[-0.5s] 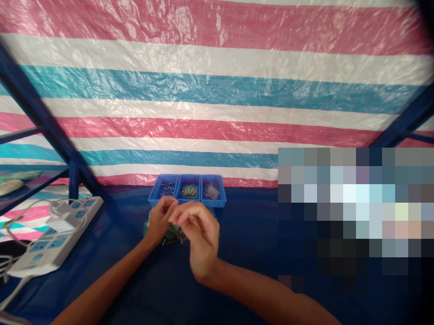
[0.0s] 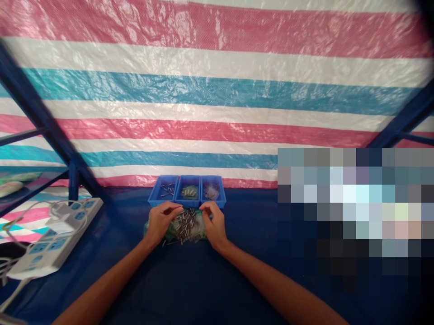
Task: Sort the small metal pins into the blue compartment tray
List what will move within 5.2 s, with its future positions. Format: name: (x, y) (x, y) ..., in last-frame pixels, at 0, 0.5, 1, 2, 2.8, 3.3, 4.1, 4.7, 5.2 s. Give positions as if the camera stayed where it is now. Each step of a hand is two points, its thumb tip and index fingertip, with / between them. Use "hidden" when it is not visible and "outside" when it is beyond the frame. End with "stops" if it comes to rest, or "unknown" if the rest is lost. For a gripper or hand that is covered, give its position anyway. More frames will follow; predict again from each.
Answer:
small metal pin: (182, 208) (186, 208) (188, 209) (188, 212) (187, 214) (192, 211) (191, 211) (189, 209) (184, 211)
right hand: (207, 212)/(200, 210) (206, 211)/(199, 210) (196, 214)/(192, 210) (193, 217)/(190, 216) (192, 218)/(190, 218) (199, 212)/(196, 215) stops

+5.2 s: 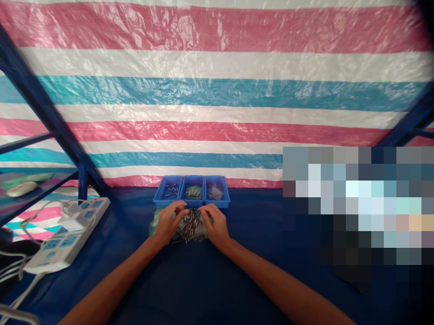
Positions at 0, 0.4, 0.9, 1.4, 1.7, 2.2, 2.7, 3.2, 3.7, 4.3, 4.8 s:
left hand: (186, 210)/(186, 205) (187, 210)/(187, 205) (189, 214)/(191, 211) (172, 195)/(174, 189) (178, 205)/(183, 201) (182, 218)/(181, 218) (180, 210)/(181, 210) (180, 210)/(181, 210) (181, 210)/(182, 210) (178, 205)/(179, 203) (186, 210)/(189, 205)
right hand: (204, 212)/(198, 213) (196, 219)/(194, 215) (202, 212)/(199, 215) (203, 212)/(197, 213) (204, 211)/(198, 211) (200, 221)/(200, 219) (184, 247)/(183, 244) (183, 244)/(183, 242) (183, 241)/(183, 241) (196, 215)/(193, 216) (199, 209)/(196, 209)

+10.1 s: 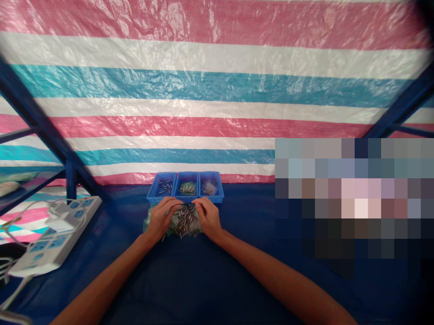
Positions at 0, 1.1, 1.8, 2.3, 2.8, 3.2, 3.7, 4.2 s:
right hand: (198, 204)/(191, 205) (189, 211)/(187, 210) (194, 206)/(192, 206) (193, 207)/(190, 207) (192, 208)/(189, 206) (192, 207)/(190, 210) stops

